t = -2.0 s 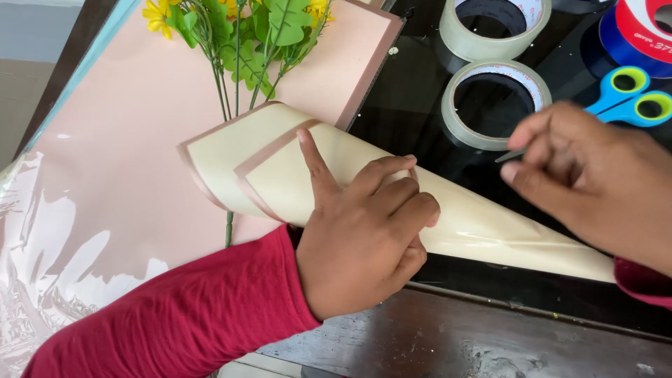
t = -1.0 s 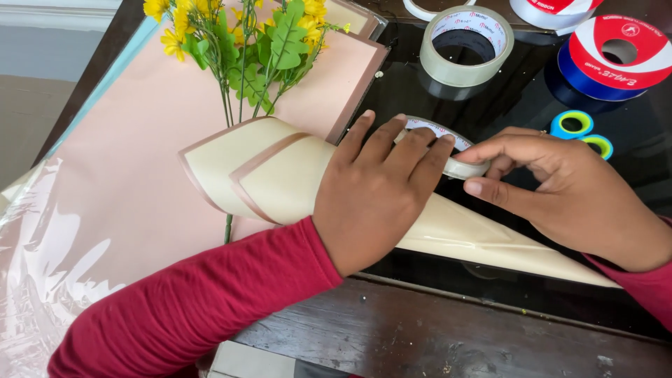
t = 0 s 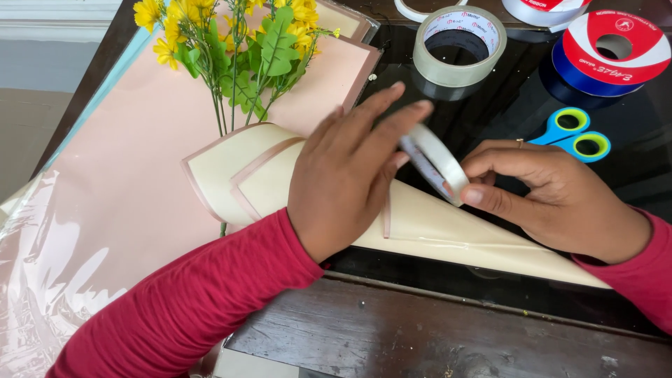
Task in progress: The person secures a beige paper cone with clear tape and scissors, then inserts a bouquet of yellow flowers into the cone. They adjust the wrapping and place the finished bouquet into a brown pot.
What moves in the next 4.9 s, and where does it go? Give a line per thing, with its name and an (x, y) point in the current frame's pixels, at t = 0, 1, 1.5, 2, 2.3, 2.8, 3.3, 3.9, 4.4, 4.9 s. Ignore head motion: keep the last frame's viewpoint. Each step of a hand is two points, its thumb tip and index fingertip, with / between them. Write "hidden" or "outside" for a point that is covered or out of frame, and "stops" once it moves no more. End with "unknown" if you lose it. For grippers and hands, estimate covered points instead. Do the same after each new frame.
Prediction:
narrow clear tape roll: (433, 164) (441, 161) (448, 164) (449, 164) (443, 164) (439, 146) (445, 150) (447, 167) stops
beige paper cone: (399, 215) (407, 222) (409, 224) (408, 226) (406, 226) (413, 234) (422, 245) (411, 251) (400, 247) (399, 248)
left hand: (398, 149)/(421, 106) (416, 157)/(447, 135) (419, 161)/(455, 139) (420, 163)/(454, 141) (416, 157)/(450, 139) (440, 200)/(426, 188) (456, 201)/(436, 191) (464, 226)/(442, 161) (448, 196)/(455, 142) (451, 196)/(449, 146)
right hand: (463, 197)/(454, 198) (477, 188)/(463, 168) (482, 191)/(473, 174) (484, 196)/(473, 164) (496, 183)/(481, 184) (482, 172)/(482, 172) (472, 200)/(465, 183) (472, 195)/(474, 172) (488, 168)/(485, 178) (473, 173)/(476, 164)

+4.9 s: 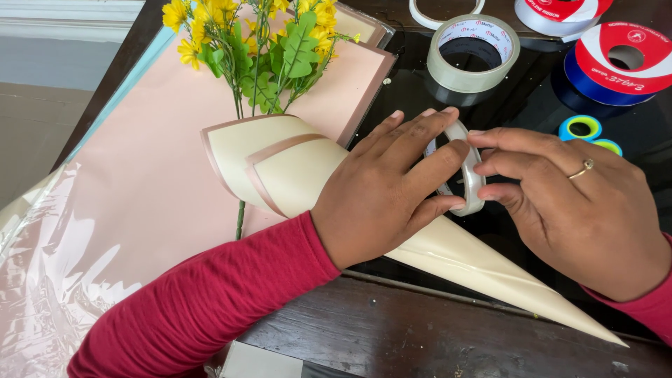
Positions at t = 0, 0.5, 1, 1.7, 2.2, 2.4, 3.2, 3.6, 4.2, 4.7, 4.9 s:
left hand: (464, 197)/(463, 149) (480, 220)/(463, 145) (486, 216)/(466, 153) (484, 216)/(470, 151) (485, 216)/(464, 148) (485, 215)/(462, 150) (485, 216)/(462, 153) (484, 215)/(463, 149) (484, 213)/(462, 151) (471, 191)/(457, 149) (459, 177)/(464, 131)
right hand: (485, 176)/(489, 167) (482, 181)/(491, 171) (490, 170)/(494, 180) (499, 169)/(494, 189) (501, 169)/(489, 179) (493, 173)/(485, 168) (503, 165)/(495, 190) (495, 174)/(495, 177) (492, 174)/(494, 176) (508, 175)/(502, 176) (511, 166)/(503, 165)

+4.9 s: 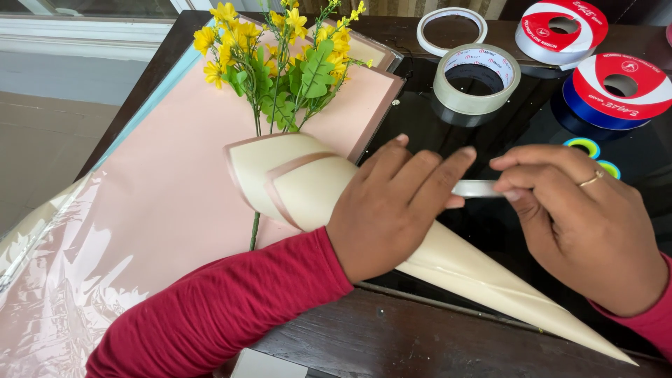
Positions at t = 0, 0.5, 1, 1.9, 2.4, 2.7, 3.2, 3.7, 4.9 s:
beige paper cone: (424, 252) (439, 262) (443, 277) stops
left hand: (464, 192)/(470, 150) (468, 222)/(476, 210) (498, 246)/(476, 171) (495, 243)/(481, 170) (494, 243)/(478, 169) (495, 243)/(478, 166) (496, 247)/(477, 167) stops
right hand: (514, 184)/(506, 183) (485, 221)/(495, 189) (480, 233)/(492, 201) (478, 224)/(504, 213) (479, 219)/(496, 204) (476, 223)/(501, 190) (474, 226)/(501, 196) (474, 231)/(496, 191) (482, 225)/(490, 184)

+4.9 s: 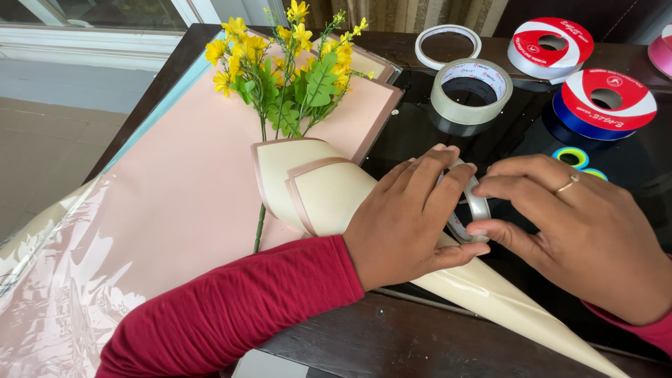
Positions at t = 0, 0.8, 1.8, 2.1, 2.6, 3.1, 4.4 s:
left hand: (493, 247)/(470, 172) (495, 251)/(479, 175) (496, 254)/(484, 180) (497, 254)/(485, 176) (493, 254)/(482, 173) (490, 248)/(476, 168) (493, 251)/(477, 169)
right hand: (476, 228)/(483, 189) (489, 205)/(492, 186) (498, 213)/(524, 206) (500, 214)/(555, 225) (499, 217)/(532, 241) (496, 205)/(534, 210) (507, 198)/(536, 205)

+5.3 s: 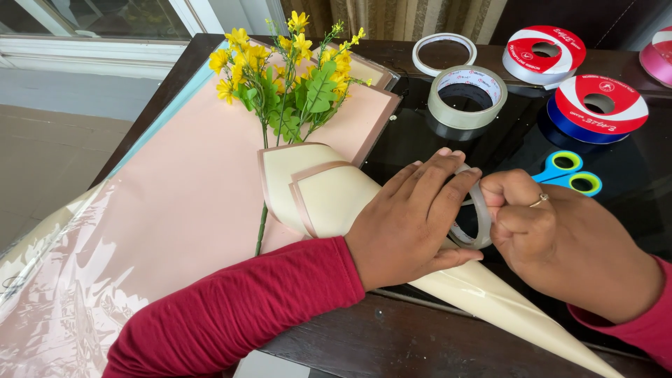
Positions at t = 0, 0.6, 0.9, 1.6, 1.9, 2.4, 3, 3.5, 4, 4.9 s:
beige paper cone: (435, 278) (435, 278) (433, 279) (427, 275) (427, 274) (427, 275) (423, 272) stops
left hand: (483, 255)/(473, 174) (479, 248)/(475, 169) (485, 250)/(487, 170) (483, 254)/(471, 162) (485, 257)/(471, 161) (487, 253)/(479, 168) (481, 254)/(480, 173) (481, 249)/(478, 176) (474, 244)/(475, 188) (484, 248)/(476, 187)
right hand: (511, 218)/(529, 240) (527, 212)/(527, 241) (518, 202)/(525, 225) (491, 205)/(511, 162) (488, 199)/(482, 187) (495, 200)/(488, 200) (504, 193)/(500, 202) (507, 195)/(503, 199) (502, 200)/(496, 207) (510, 192)/(501, 196)

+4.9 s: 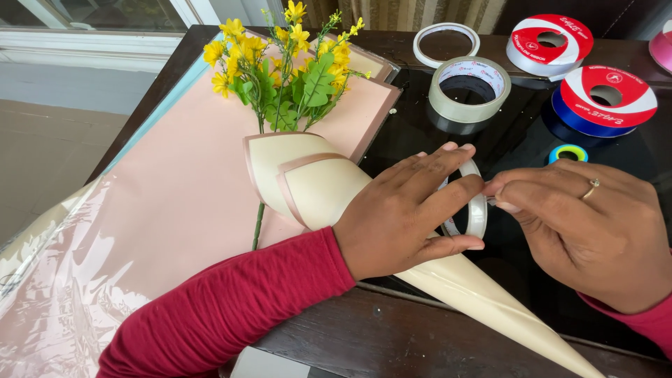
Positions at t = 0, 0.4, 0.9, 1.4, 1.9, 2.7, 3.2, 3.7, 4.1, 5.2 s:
narrow clear tape roll: (463, 201) (464, 202) (465, 204) (463, 198) (462, 193) (456, 189) stops
blue-handled scissors: (562, 158) (562, 158) (550, 171) (543, 178) (537, 178) (553, 175) (568, 167) (564, 169) (566, 170) (576, 156)
left hand: (484, 247)/(476, 184) (484, 249)/(487, 188) (484, 247)/(495, 195) (480, 244)/(488, 190) (478, 239)/(486, 188) (466, 229)/(472, 180) stops
right hand: (511, 189)/(502, 193) (506, 193)/(506, 187) (516, 172)/(504, 145) (557, 171)/(533, 162) (606, 174)/(537, 155) (611, 183)/(567, 162) (611, 180)/(569, 150) (621, 181)/(570, 139) (615, 181)/(570, 141) (580, 152)/(587, 151)

